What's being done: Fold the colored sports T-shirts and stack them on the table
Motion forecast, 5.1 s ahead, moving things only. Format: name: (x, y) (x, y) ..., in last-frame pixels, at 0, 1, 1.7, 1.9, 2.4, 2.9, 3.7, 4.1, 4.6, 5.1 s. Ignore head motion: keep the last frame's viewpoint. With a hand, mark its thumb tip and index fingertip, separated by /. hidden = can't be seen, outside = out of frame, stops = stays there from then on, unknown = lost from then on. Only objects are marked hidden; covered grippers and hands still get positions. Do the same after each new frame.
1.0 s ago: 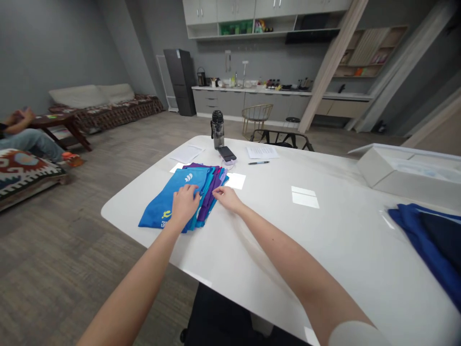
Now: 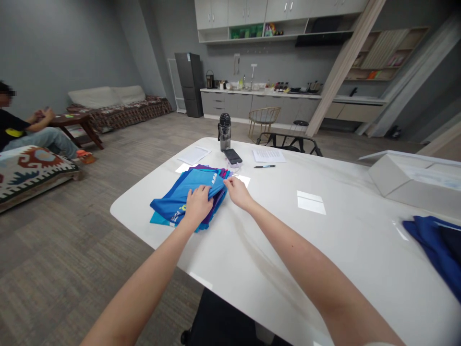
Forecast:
blue Yantai Marathon T-shirt: (189, 195) (350, 229) (343, 221) (333, 221) (339, 228) (337, 223) (338, 210) (329, 220) (323, 216) (361, 236)
left hand: (211, 196)/(212, 188) (323, 194)/(319, 196) (292, 204)/(291, 210) (275, 184)/(274, 187) (302, 195)/(301, 189) (307, 223)/(300, 217) (297, 187)/(308, 176) (311, 184)/(311, 193) (304, 179)/(305, 184) (305, 164)/(289, 180)
right hand: (225, 179)/(225, 185) (312, 226)/(318, 206) (366, 193)/(360, 200) (373, 211)/(375, 227) (311, 204)/(305, 198) (326, 183)/(329, 193) (385, 176)/(375, 186) (334, 198)/(326, 202) (326, 204)/(327, 211) (425, 210)/(415, 201)

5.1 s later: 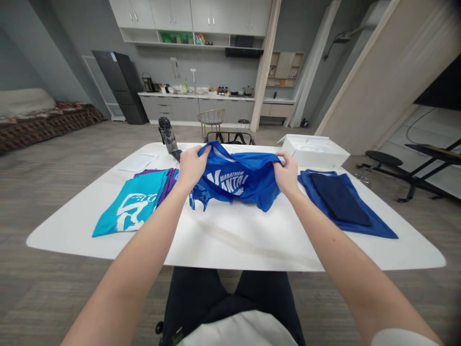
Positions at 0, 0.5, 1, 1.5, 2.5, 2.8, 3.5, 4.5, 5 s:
blue Yantai Marathon T-shirt: (236, 178) (242, 156) (233, 214) (231, 203) (232, 200) (230, 196) (233, 195) stops
left hand: (210, 146)/(205, 159) (202, 76)/(198, 91) (218, 172)/(214, 177) (217, 166)/(218, 163) (211, 171)/(208, 166) (225, 182)/(224, 175) (240, 232)/(239, 221) (245, 225)/(245, 223) (246, 225)/(244, 219)
right hand: (272, 160)/(270, 156) (308, 88)/(308, 92) (259, 173)/(262, 176) (251, 164)/(255, 161) (266, 166)/(268, 162) (248, 181)/(249, 179) (249, 229)/(244, 223) (260, 226)/(253, 220) (265, 221)/(265, 223)

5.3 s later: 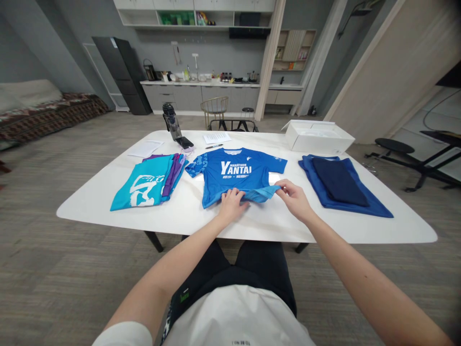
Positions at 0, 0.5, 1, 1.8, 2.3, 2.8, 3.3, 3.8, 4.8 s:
blue Yantai Marathon T-shirt: (235, 177) (235, 176) (241, 193) (242, 191) (242, 195) (239, 195) (240, 200) (243, 196) (246, 187)
left hand: (247, 203)/(245, 195) (241, 196)/(248, 190) (236, 235)/(238, 230) (217, 211)/(219, 208) (203, 231)/(211, 232) (215, 194)/(214, 194) (210, 160)/(208, 159) (219, 155)/(215, 152) (217, 154)/(211, 151)
right hand: (275, 188)/(273, 189) (290, 187)/(289, 188) (304, 231)/(300, 234) (278, 236)/(280, 225) (286, 239)/(284, 229) (258, 188)/(261, 190) (264, 157)/(268, 157) (270, 154)/(275, 153) (266, 150)/(270, 149)

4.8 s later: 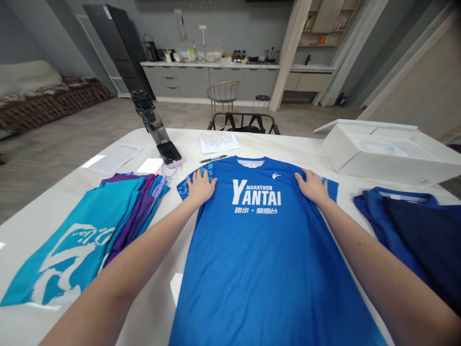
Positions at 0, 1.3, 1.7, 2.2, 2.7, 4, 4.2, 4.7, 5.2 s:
blue Yantai Marathon T-shirt: (259, 240) (263, 273) (263, 273) (263, 273) (263, 273) (263, 273) (263, 273) (270, 255) (273, 243)
left hand: (215, 178)/(207, 170) (256, 242)/(253, 218) (242, 257)/(241, 230) outside outside/(246, 295) (261, 228)/(256, 206) (268, 213)/(266, 196) (282, 175)/(282, 170) (283, 166)/(283, 163)
right hand: (296, 173)/(301, 170) (274, 229)/(278, 210) (289, 255)/(288, 230) outside/(286, 312) outside/(306, 305) (298, 222)/(303, 206) (304, 194)/(309, 186) (327, 189)/(326, 188) (335, 189)/(338, 187)

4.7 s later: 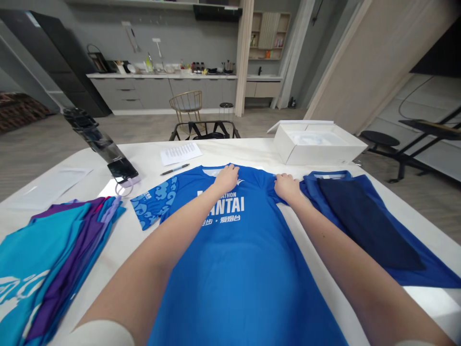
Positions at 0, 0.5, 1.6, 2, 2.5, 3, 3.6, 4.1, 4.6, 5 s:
blue Yantai Marathon T-shirt: (232, 250) (237, 238) (217, 234) (202, 255) (204, 253) (202, 251) (199, 261) (205, 296) (205, 312) outside
left hand: (238, 175)/(239, 170) (241, 165)/(242, 163) (226, 150)/(226, 151) (201, 179)/(200, 182) (199, 195)/(196, 198) (189, 196)/(189, 200) (183, 192)/(182, 184) (220, 240)/(227, 236) (242, 273)/(247, 267) (244, 275)/(247, 270)
right hand: (277, 180)/(278, 179) (284, 178)/(287, 176) (221, 160)/(236, 168) (220, 172)/(217, 169) (215, 176)/(210, 174) (217, 169)/(219, 168) (225, 171)/(226, 166) (242, 267)/(248, 262) outside/(331, 344) outside

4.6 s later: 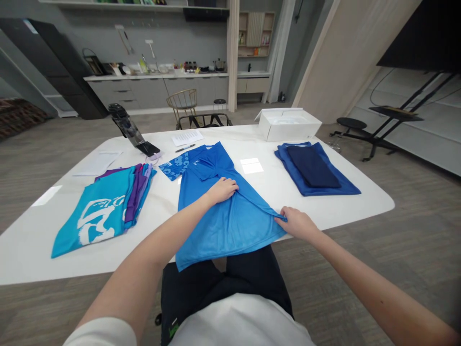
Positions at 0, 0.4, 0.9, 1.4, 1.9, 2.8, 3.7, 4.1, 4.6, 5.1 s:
blue Yantai Marathon T-shirt: (216, 205) (218, 208) (213, 209) (210, 207) (215, 206) (213, 197) (213, 194) (212, 192) (219, 196) (220, 200)
left hand: (235, 191)/(238, 192) (236, 189)/(238, 190) (217, 195)/(220, 196) (204, 187)/(209, 185) (196, 162)/(194, 160) (203, 154)/(200, 156) (171, 162)/(164, 161) (173, 155)/(170, 155) (215, 141)/(215, 141) (207, 152)/(210, 149)
right hand: (277, 218)/(282, 217) (284, 228)/(283, 228) (256, 258)/(247, 256) (236, 258)/(237, 251) (233, 179)/(232, 181) (221, 144)/(222, 144) (196, 149)/(194, 148) (196, 146)/(196, 147) (221, 145)/(221, 149) (225, 156)/(227, 157)

